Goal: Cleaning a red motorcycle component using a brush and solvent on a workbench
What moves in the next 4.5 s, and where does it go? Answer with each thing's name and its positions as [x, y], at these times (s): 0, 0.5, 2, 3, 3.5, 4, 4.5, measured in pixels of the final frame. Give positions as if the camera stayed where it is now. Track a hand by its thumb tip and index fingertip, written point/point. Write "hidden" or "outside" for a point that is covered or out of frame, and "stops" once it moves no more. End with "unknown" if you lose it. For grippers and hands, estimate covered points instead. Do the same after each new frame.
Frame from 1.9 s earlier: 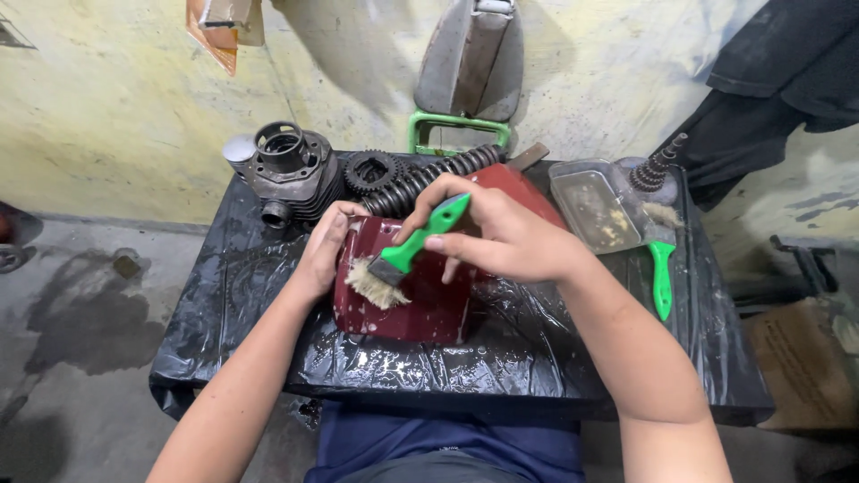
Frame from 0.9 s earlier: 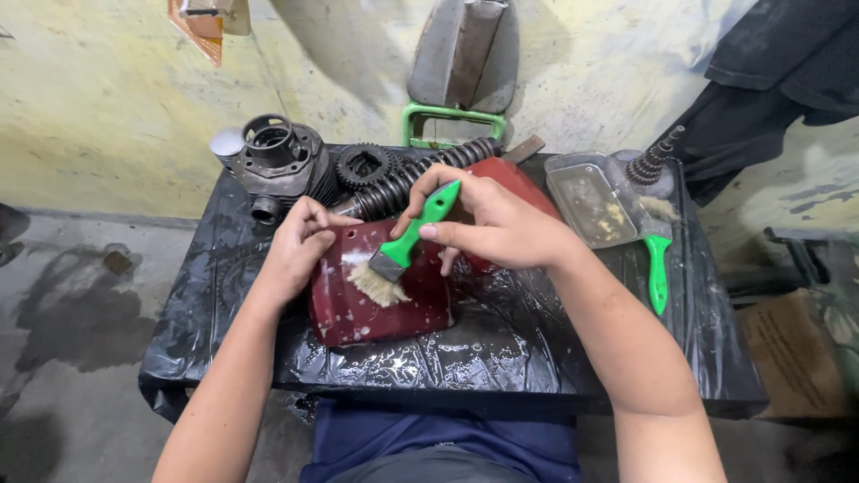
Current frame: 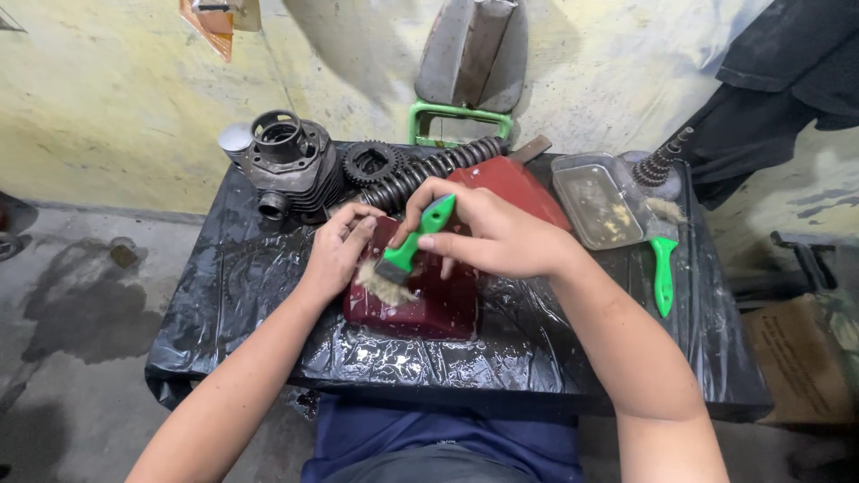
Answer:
green-handled paintbrush: [408, 248] [429, 193] [385, 214] [379, 231] [401, 255] [454, 204] [452, 244]
left hand: [370, 218]/[384, 211] [366, 214]/[384, 208] [306, 200]/[380, 199] [328, 193]/[381, 195] [371, 218]/[392, 204] [366, 210]/[389, 195] [409, 207]/[414, 221]
right hand: [417, 242]/[403, 226] [438, 194]/[430, 176] [401, 224]/[388, 208] [370, 236]/[363, 208] [407, 214]/[389, 205] [475, 194]/[463, 190] [471, 221]/[458, 226]

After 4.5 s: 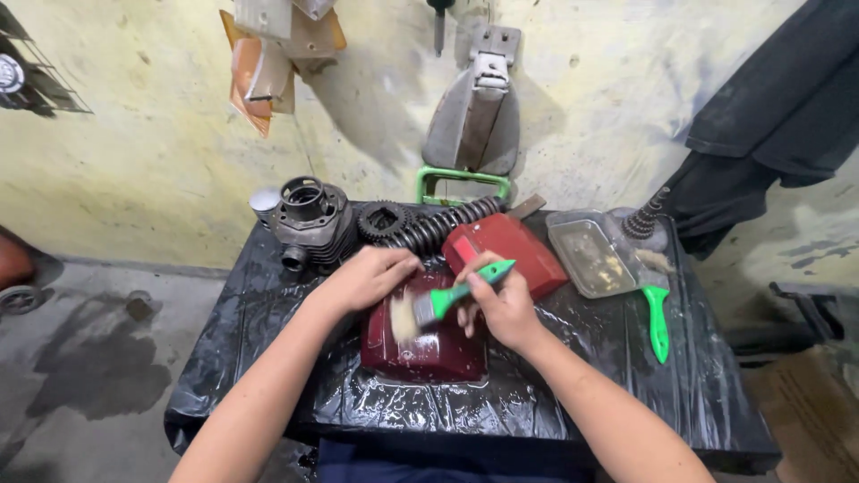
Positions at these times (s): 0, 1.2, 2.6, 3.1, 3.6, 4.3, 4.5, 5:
green-handled paintbrush: [454, 293] [468, 280] [465, 302] [481, 324] [486, 343] [443, 336] [440, 345] [442, 306]
dark red tail light lens: [424, 326] [425, 326] [410, 335] stops
left hand: [415, 260]/[420, 273] [404, 265]/[425, 255] [389, 290]/[422, 270] [386, 290]/[422, 270] [387, 291]/[421, 269] [387, 290]/[422, 269] [384, 291]/[421, 269] [387, 275]/[423, 267]
right hand: [470, 272]/[458, 277] [487, 271]/[474, 274] [462, 298]/[463, 307] [483, 317]/[480, 331] [482, 327]/[488, 348] [443, 329]/[446, 340] [445, 325]/[455, 348] [447, 299]/[446, 311]

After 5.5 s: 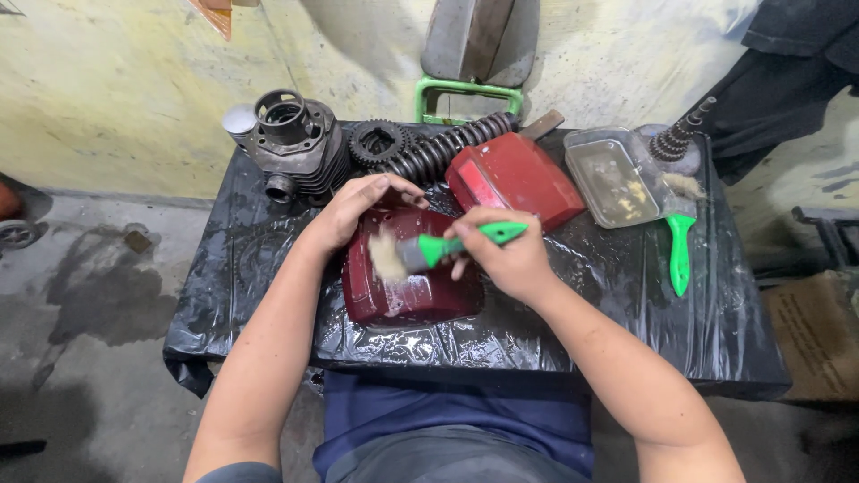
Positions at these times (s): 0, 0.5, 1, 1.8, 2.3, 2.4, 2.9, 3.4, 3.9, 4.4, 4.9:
green-handled paintbrush: [447, 246] [446, 243] [434, 222] [439, 216] [435, 278] [434, 274] [449, 275] [439, 224] [440, 226] [449, 279] [444, 208]
left hand: [392, 183]/[426, 194] [384, 173]/[420, 169] [365, 164]/[421, 169] [366, 162]/[424, 173] [367, 159]/[420, 170] [368, 161]/[420, 171] [369, 159]/[421, 173] [367, 158]/[423, 173] [369, 161]/[426, 175] [360, 156]/[421, 172] [361, 157]/[422, 172]
right hand: [458, 228]/[450, 243] [457, 227]/[452, 239] [439, 226]/[433, 219] [443, 223]/[438, 215] [446, 276]/[439, 271] [447, 273]/[440, 267] [454, 263]/[452, 265] [442, 230]/[436, 222] [446, 229]/[438, 223] [461, 277]/[445, 271] [450, 221]/[445, 207]

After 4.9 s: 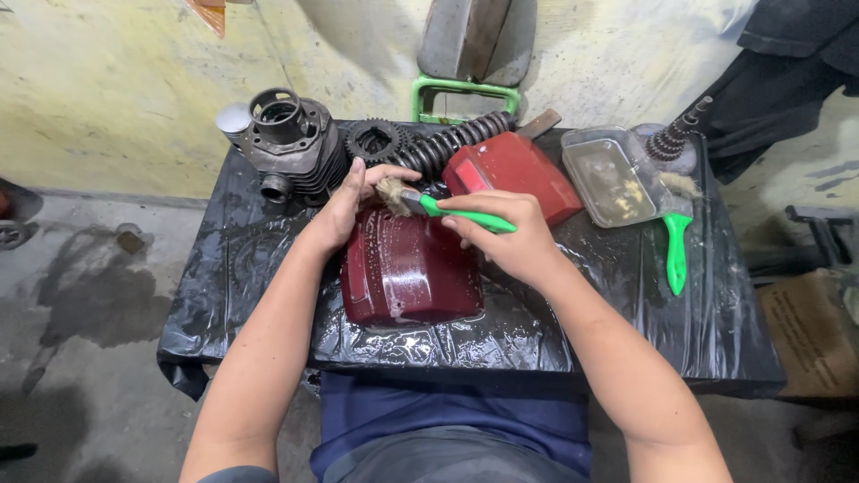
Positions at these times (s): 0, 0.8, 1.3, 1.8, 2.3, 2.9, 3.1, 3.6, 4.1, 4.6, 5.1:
green-handled paintbrush: [442, 209] [438, 216] [441, 238] [463, 244] [495, 226] [480, 212] [490, 216] [474, 218] [456, 233] [430, 230] [437, 214]
left hand: [358, 157]/[419, 173] [356, 155]/[420, 171] [356, 155]/[420, 172] [358, 156]/[420, 172] [397, 185]/[424, 177] [388, 176]/[425, 177] [386, 176]/[421, 178] [380, 169]/[419, 174] [379, 171]/[420, 177] [364, 159]/[417, 166] [362, 159]/[421, 172]
right hand: [448, 223]/[442, 208] [447, 224]/[441, 207] [453, 241]/[442, 228] [473, 221]/[466, 230] [502, 189]/[509, 218] [494, 185]/[488, 206] [500, 183]/[503, 213] [487, 197]/[476, 216] [469, 215]/[460, 235] [440, 228]/[430, 235] [441, 216]/[434, 213]

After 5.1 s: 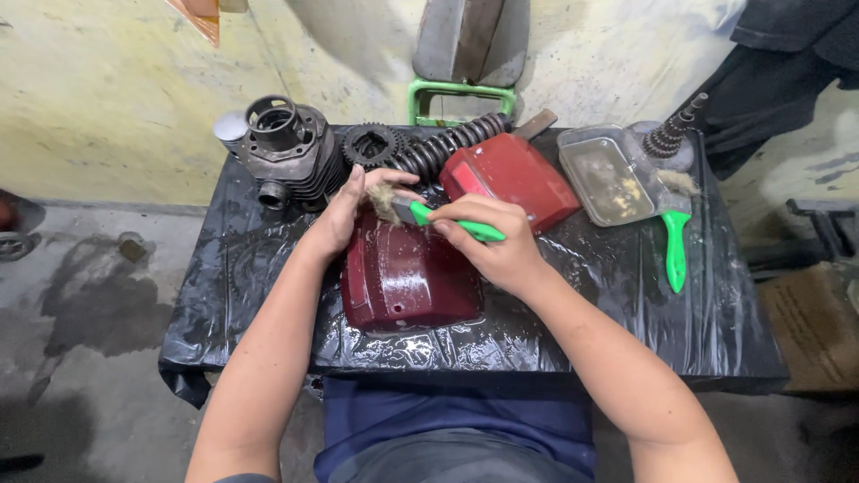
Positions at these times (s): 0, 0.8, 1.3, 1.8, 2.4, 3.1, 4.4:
green-handled paintbrush: [432, 217] [430, 218] [442, 229] [441, 253] [444, 273] [446, 238] [436, 224]
right hand: [436, 220]/[429, 217] [435, 219]/[428, 218] [454, 214]/[444, 223] [450, 229]/[441, 246] [446, 241]/[444, 264] [456, 216]/[445, 231] [441, 215]/[433, 218]

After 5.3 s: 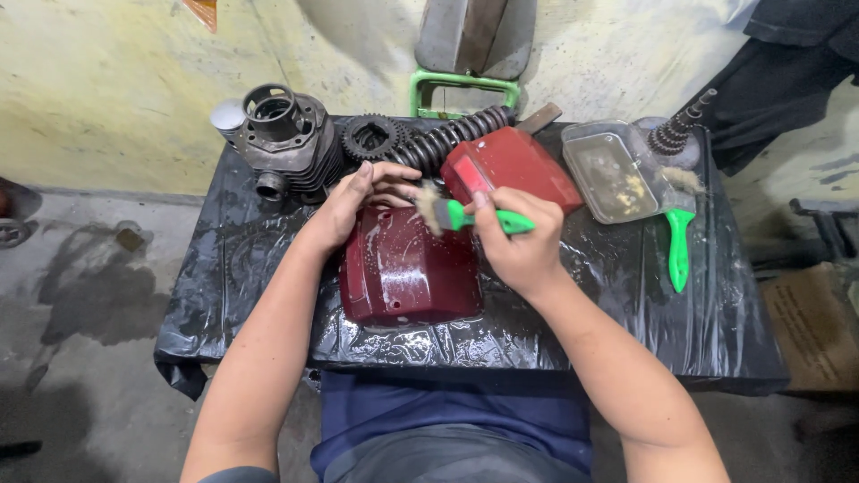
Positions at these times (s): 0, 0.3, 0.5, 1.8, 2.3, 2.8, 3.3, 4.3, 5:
green-handled paintbrush: [471, 215] [483, 219] [493, 227] [481, 255] [478, 266] [430, 340] [480, 324] [441, 305] [437, 287]
left hand: [367, 161]/[416, 172] [383, 172]/[419, 172] [402, 204]/[419, 184] [378, 214]/[420, 186] [378, 214]/[421, 186] [378, 214]/[421, 186] [379, 214]/[421, 188] [380, 213]/[422, 188] [382, 178]/[419, 188]
right hand: [478, 188]/[473, 225] [496, 184]/[481, 215] [498, 185]/[489, 221] [482, 205]/[475, 238] [467, 222]/[467, 252] [411, 361]/[447, 351] [469, 323]/[490, 340] [441, 301]/[444, 315] [445, 257]/[439, 287]

